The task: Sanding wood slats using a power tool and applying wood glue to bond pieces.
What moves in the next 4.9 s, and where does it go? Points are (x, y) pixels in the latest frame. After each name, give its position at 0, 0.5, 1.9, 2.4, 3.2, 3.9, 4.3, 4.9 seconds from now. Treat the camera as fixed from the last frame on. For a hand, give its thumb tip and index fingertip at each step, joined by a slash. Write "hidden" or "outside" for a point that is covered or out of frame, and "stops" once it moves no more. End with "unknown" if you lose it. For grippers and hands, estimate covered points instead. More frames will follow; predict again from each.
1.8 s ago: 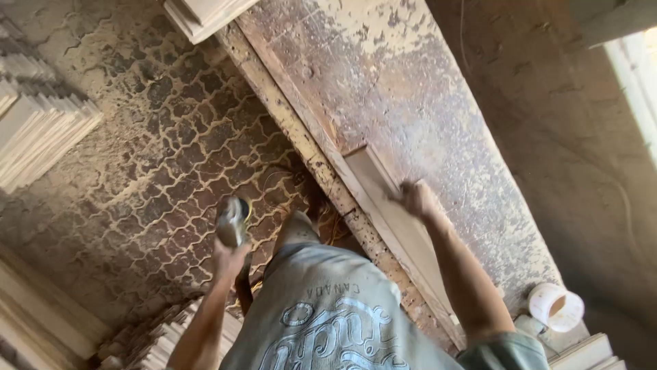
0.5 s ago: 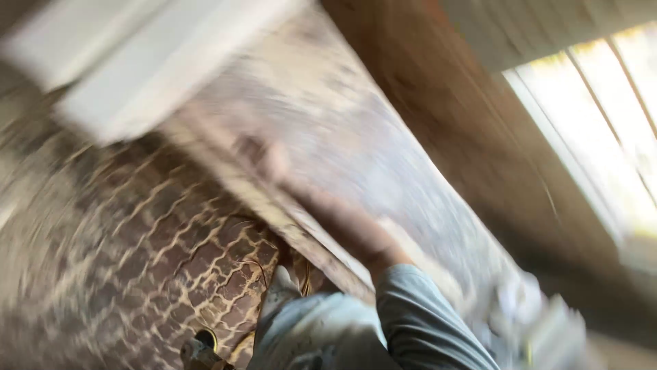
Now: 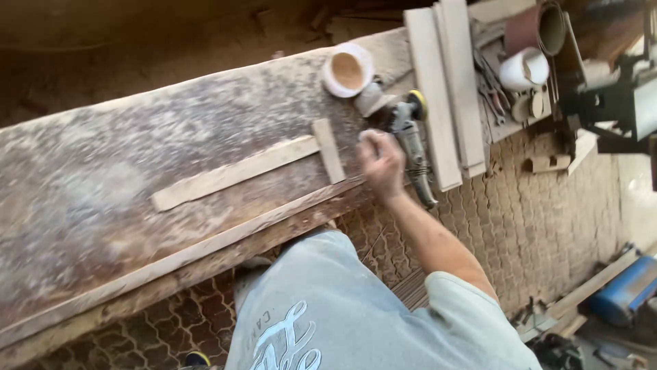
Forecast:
olive angle sander with yellow pad: hidden outside outside (91, 322) (244, 199) (49, 302) (238, 205) (62, 298)
pale wood slat: (461, 84) (436, 69) (131, 220) (154, 211) (142, 223) (166, 219) (159, 213) (163, 211)
right hand: (362, 146)/(361, 141) (430, 123)/(456, 99) (243, 191)/(217, 179) (275, 206)/(256, 181) (294, 207)/(290, 191) (271, 157)/(274, 152) (266, 151)/(270, 153) (262, 159)/(268, 152)

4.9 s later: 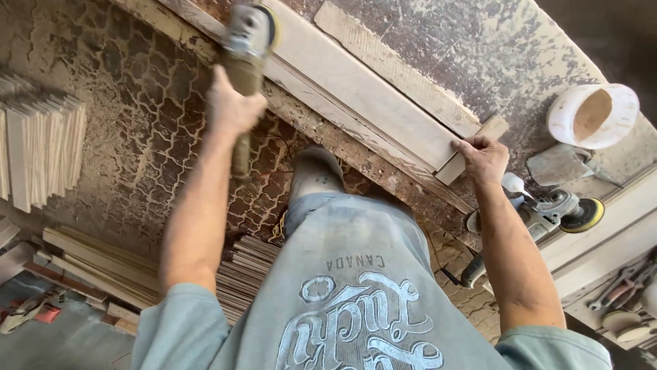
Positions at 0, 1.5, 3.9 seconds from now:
olive angle sander with yellow pad: (244, 64) (326, 123) (210, 129)
pale wood slat: (354, 87) (339, 69) hidden
left hand: (262, 103)/(236, 74) (320, 161)/(303, 129) (216, 139)/(224, 133)
right hand: (453, 144)/(463, 145) (449, 131)/(458, 134) (640, 133)/outside

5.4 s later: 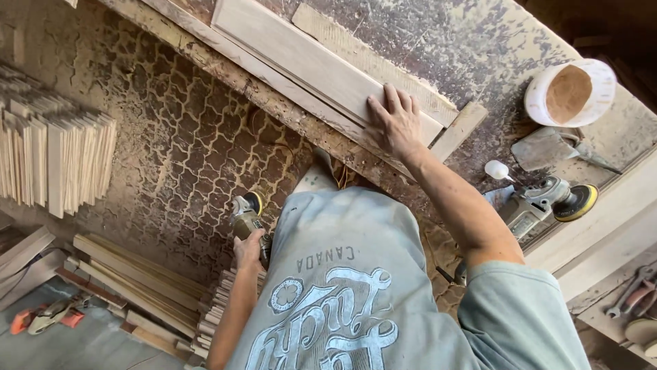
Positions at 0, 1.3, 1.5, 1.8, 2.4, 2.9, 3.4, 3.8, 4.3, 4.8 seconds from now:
olive angle sander with yellow pad: (246, 222) (349, 109) (401, 144) (346, 112) (291, 79) (357, 136) (225, 67) (395, 162) (253, 90) (320, 129)
pale wood slat: (323, 72) (329, 47) (329, 47) (316, 71) (322, 71) (310, 78) (319, 76) (314, 70) (315, 74) (312, 69)
left hand: (265, 227)/(241, 233) (341, 140)/(328, 104) (381, 174)/(376, 141) (336, 146)/(325, 119) (292, 109)/(276, 84) (343, 163)/(332, 134) (237, 97)/(217, 73) (372, 185)/(371, 162) (253, 121)/(238, 99) (312, 158)/(302, 131)
right hand: (368, 130)/(369, 97) (427, 170)/(438, 159) (423, 172)/(434, 163) (429, 152)/(441, 144) (442, 137)/(445, 142) (436, 135)/(447, 133) (435, 127)/(447, 127) (439, 129)/(449, 128) (444, 126)/(455, 127) (446, 120)/(453, 124)

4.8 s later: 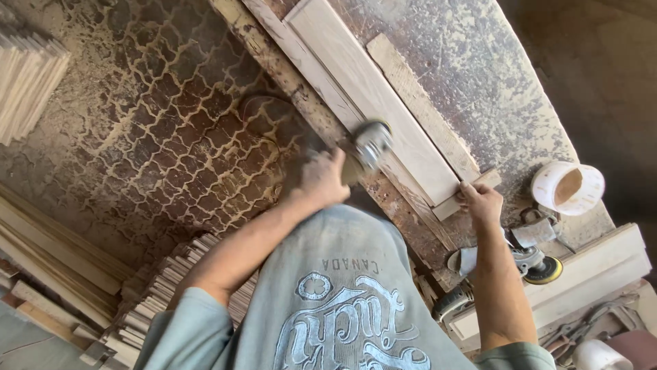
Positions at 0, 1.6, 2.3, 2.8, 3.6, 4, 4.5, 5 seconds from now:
olive angle sander with yellow pad: (359, 159) (212, 218) (208, 172) (204, 133) (246, 176) (212, 186) (235, 98) (210, 57)
pale wood slat: (375, 103) outside hidden hidden hidden hidden hidden hidden
pale wood slat: (570, 277) (570, 277) (570, 277) (567, 279) (486, 135) (365, 63) (369, 83) (373, 78)
left hand: (343, 185)/(338, 155) (222, 219)/(224, 229) unknown
right hand: (463, 183)/(467, 188) outside (294, 93)/(305, 80) (504, 289)/(526, 307) (461, 247)/(498, 222) (382, 138)/(401, 109) (421, 180)/(430, 160) (325, 183)/(326, 145)

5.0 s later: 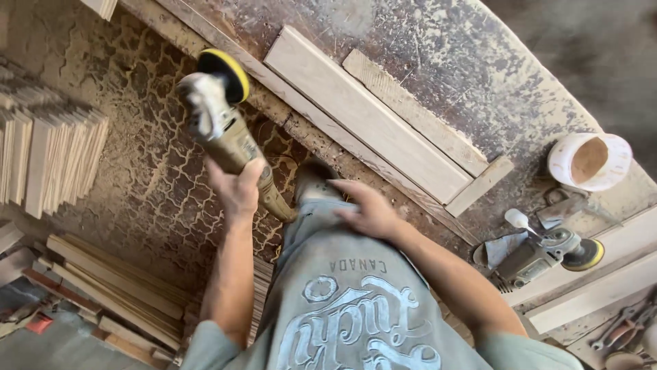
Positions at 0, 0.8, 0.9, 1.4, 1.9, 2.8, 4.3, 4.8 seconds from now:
olive angle sander with yellow pad: (228, 139) (198, 156) (202, 131) outside hidden hidden (231, 26) (231, 26)
pale wood slat: (368, 115) (368, 115) (368, 115) (368, 115) (368, 115) (368, 115) (332, 49) (342, 66)
small white glue bottle: (516, 219) (516, 219) (516, 219) (516, 219) (516, 219) (371, 183) (305, 102) (310, 106)
left hand: (270, 152)/(235, 127) (210, 180)/(207, 147) (217, 137)/(210, 113) (246, 26)/outside (244, 29)/(228, 51) (411, 201)/(402, 186) (268, 21)/(263, 16) (269, 19)/(268, 21)
right hand: (337, 214)/(334, 181) (269, 242)/(263, 200) (295, 212)/(289, 169) (394, 254)/(405, 243) (476, 228)/(501, 234) (504, 201)/(527, 189) (286, 57)/(289, 14) (297, 67)/(302, 23)

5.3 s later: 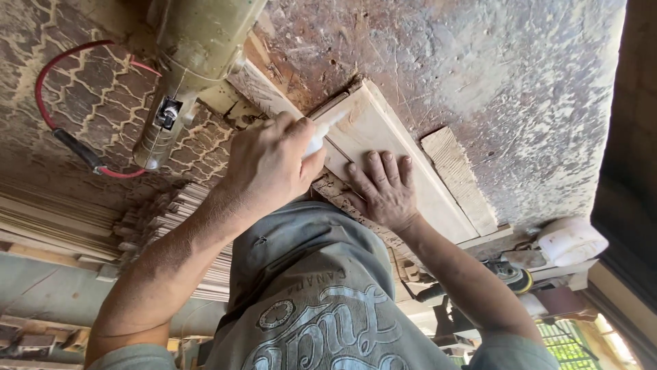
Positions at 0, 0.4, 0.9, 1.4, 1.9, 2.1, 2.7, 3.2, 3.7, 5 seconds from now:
pale wood slat: (395, 159) (398, 162) (401, 162) (400, 160) (404, 158) (372, 178) (372, 178) (372, 178) (372, 178) (379, 152)
small white glue bottle: (315, 137) (310, 127) (313, 130) (327, 132) (329, 133) (299, 140) (286, 167) (355, 211) (370, 216) (271, 157)
left hand: (322, 147)/(309, 136) (320, 139)/(303, 129) (323, 137)/(311, 130) (337, 138)/(323, 127) (341, 144)/(328, 135) (332, 164)/(319, 143) (306, 178)/(295, 168) (358, 236)/(350, 235) (341, 219)/(335, 214) (262, 154)/(243, 146)
right hand: (345, 192)/(348, 164) (345, 187)/(346, 161) (345, 185)/(347, 159) (344, 184)/(346, 158) (352, 187)/(355, 162) (380, 208)/(399, 185) (532, 224)/(538, 224) (503, 211)/(505, 213) (299, 101)/(307, 101) (275, 174)/(266, 134)

